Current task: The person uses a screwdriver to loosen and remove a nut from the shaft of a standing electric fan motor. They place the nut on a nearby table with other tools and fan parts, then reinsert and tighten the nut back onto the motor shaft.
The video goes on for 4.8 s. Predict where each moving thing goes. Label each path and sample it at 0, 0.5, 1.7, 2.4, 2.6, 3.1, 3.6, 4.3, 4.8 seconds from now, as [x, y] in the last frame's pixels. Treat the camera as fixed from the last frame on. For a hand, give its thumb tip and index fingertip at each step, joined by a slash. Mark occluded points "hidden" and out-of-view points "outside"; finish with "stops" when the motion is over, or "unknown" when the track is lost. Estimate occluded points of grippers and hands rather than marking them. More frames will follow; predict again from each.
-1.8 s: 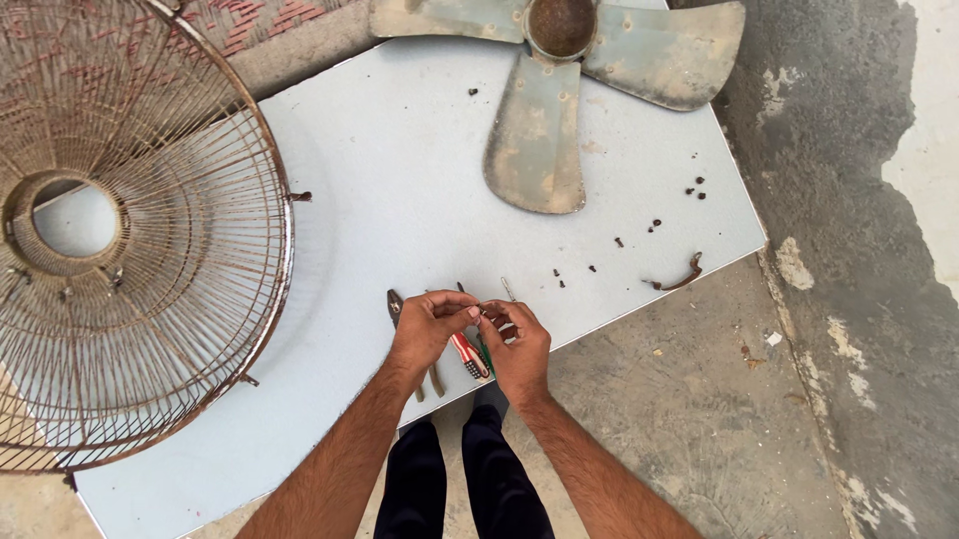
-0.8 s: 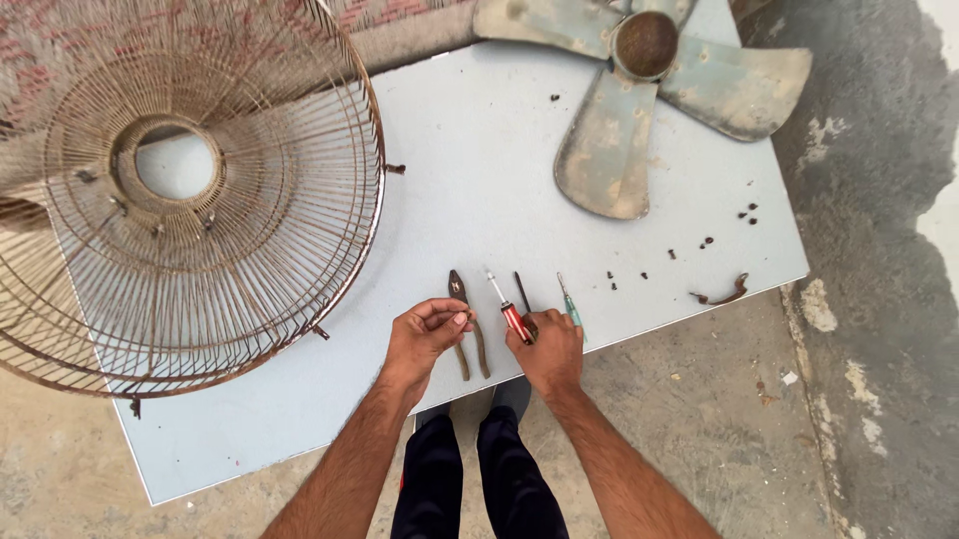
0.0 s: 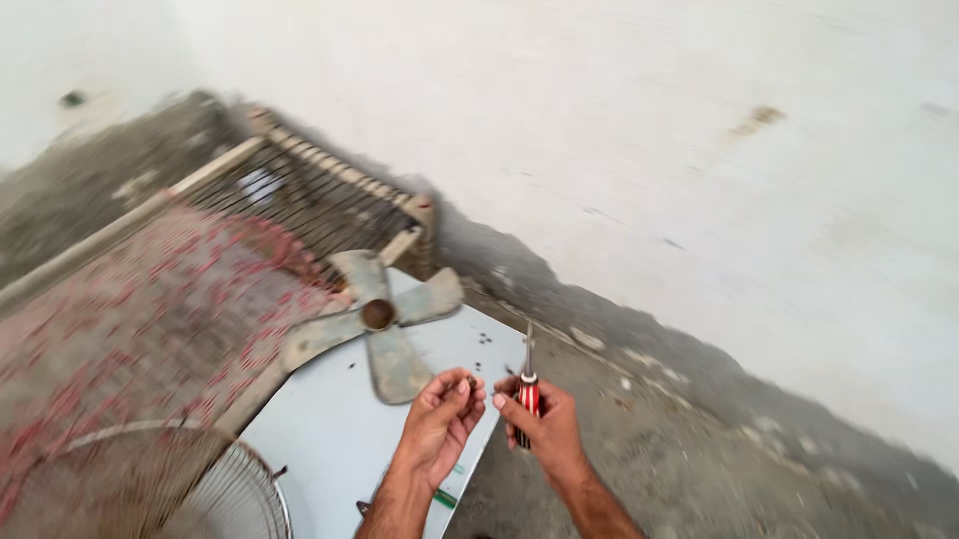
red and white flag-pattern screwdriver: [527, 397] outside hidden outside outside outside outside outside outside
small dark screw: [470, 380] outside outside outside outside outside outside hidden hidden
left hand: [462, 384]/[466, 377] outside outside outside outside outside outside outside outside
right hand: [497, 397]/[499, 389] outside outside outside outside outside outside outside outside

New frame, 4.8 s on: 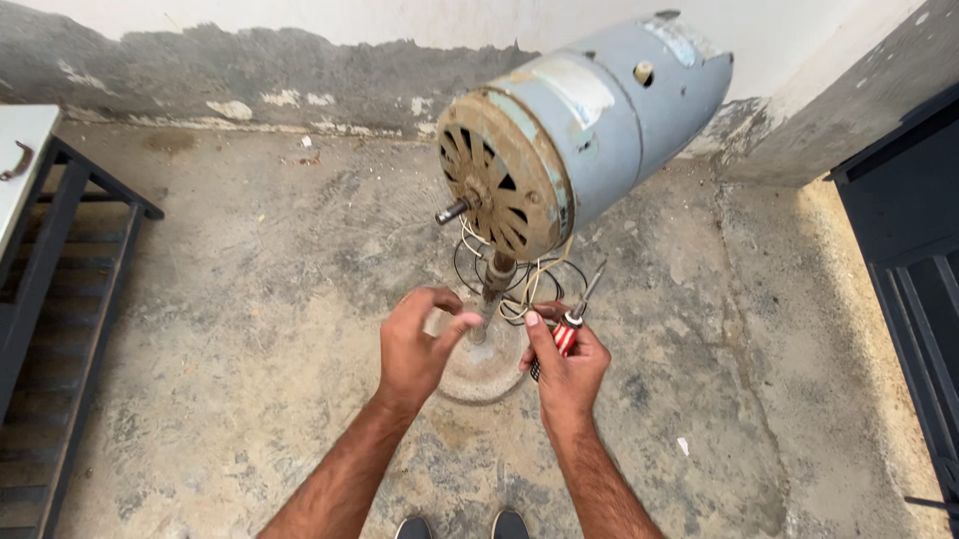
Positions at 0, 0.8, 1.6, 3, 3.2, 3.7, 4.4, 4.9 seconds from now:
red and white flag-pattern screwdriver: [565, 334] [532, 271] [522, 255] [502, 267] [480, 299] [482, 289] [475, 284] [467, 280]
small dark screw: hidden [503, 245] [499, 225] hidden hidden hidden hidden hidden
left hand: [485, 321]/[457, 301] [489, 247]/[500, 246] [488, 222]/[497, 227] [494, 213]/[500, 221] [497, 214]/[506, 222] stops
right hand: [535, 318]/[537, 309] [506, 251]/[510, 248] [500, 230]/[506, 231] [479, 275]/[493, 257] [463, 307]/[488, 290] [475, 300]/[480, 286] [467, 292]/[468, 281] [470, 281]/[460, 279]

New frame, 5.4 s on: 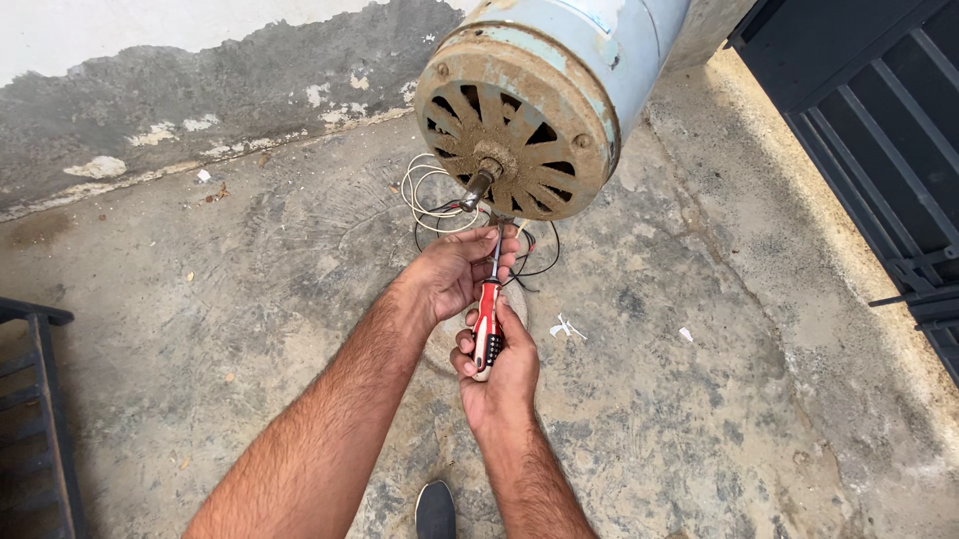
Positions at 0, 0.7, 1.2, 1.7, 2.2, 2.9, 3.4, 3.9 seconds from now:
right hand: [509, 299]/[486, 299] [507, 309]/[487, 305] [477, 307]/[480, 300] [478, 309]/[479, 301] [498, 306]/[484, 303] [502, 300]/[481, 300] [485, 303]/[465, 307] [487, 302]/[465, 307]

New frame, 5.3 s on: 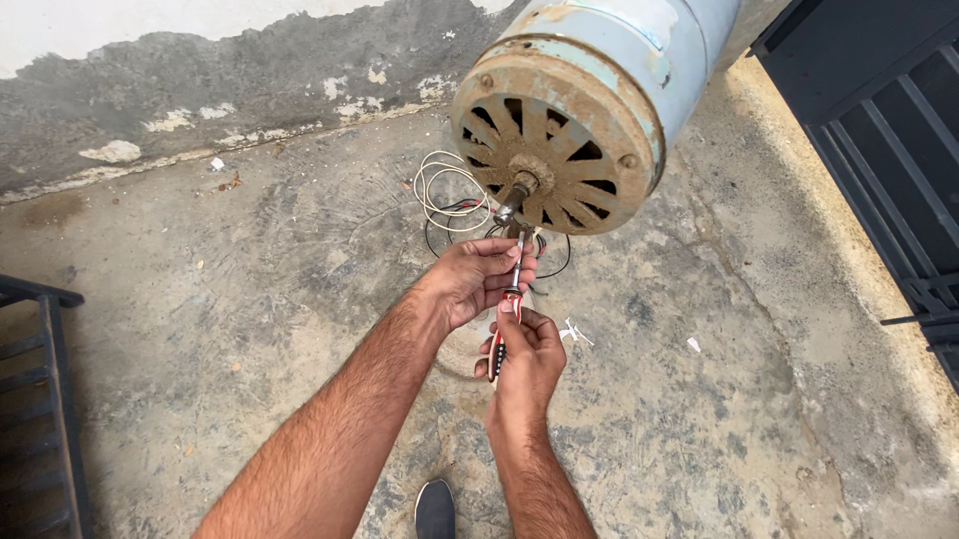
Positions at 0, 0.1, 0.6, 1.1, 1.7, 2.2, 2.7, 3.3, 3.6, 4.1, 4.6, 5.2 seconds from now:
right hand: [505, 306]/[508, 316] [513, 303]/[507, 314] [505, 298]/[492, 305] [495, 306]/[487, 314] [496, 309]/[494, 319] [519, 312]/[485, 313] [486, 311]/[494, 320] [488, 315]/[501, 312] [489, 306]/[503, 309] [505, 301]/[489, 304] stops

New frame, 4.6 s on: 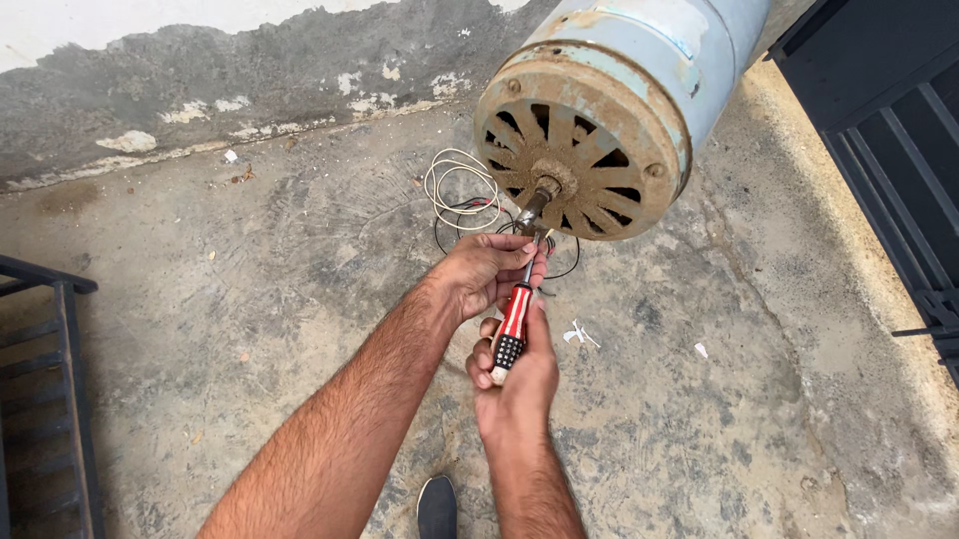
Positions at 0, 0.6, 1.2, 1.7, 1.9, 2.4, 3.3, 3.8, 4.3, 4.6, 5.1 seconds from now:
red and white flag-pattern screwdriver: [518, 305] [519, 308] [515, 308] [517, 302] [514, 307] [514, 306] [507, 311] [509, 309] [551, 332] [694, 354] outside
left hand: [530, 250]/[540, 248] [533, 251]/[535, 248] [535, 248]/[538, 247] [532, 239]/[539, 242] [525, 246]/[532, 244] [525, 243]/[532, 241] [530, 252]/[533, 252] [523, 251]/[531, 251] [452, 272]/[452, 260] [304, 312]/[302, 264] outside
right hand: [529, 305]/[505, 306] [521, 304]/[509, 309] [535, 300]/[504, 304] [496, 313]/[499, 303] [498, 312]/[496, 307] [502, 310]/[495, 308] [515, 308]/[492, 304] [503, 310]/[491, 306] [541, 335]/[532, 335] [690, 363]/[677, 340] outside/[923, 365]

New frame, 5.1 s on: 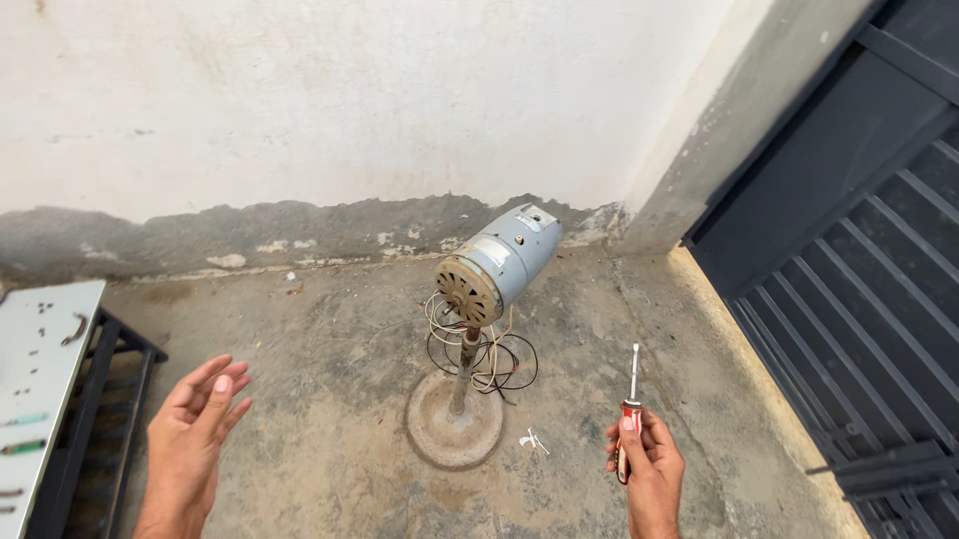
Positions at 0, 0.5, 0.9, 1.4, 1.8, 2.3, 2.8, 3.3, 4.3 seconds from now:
red and white flag-pattern screwdriver: [631, 419] [538, 418] [338, 415] [59, 399] [3, 334] [29, 361] [72, 393] [65, 398] [43, 385]
small dark screw: [27, 373] [27, 373] [27, 373] [27, 373] [27, 373] [27, 373] [27, 373] [25, 382] [20, 401]
left hand: [224, 377]/[227, 359] [20, 514]/[39, 495] outside outside outside outside outside outside outside
right hand: [627, 419]/[622, 409] [515, 417]/[527, 411] [309, 416]/[326, 420] [27, 405]/[52, 417] outside [11, 379]/[17, 376] [57, 408]/[61, 403] [56, 411]/[65, 405] [21, 401]/[31, 400]

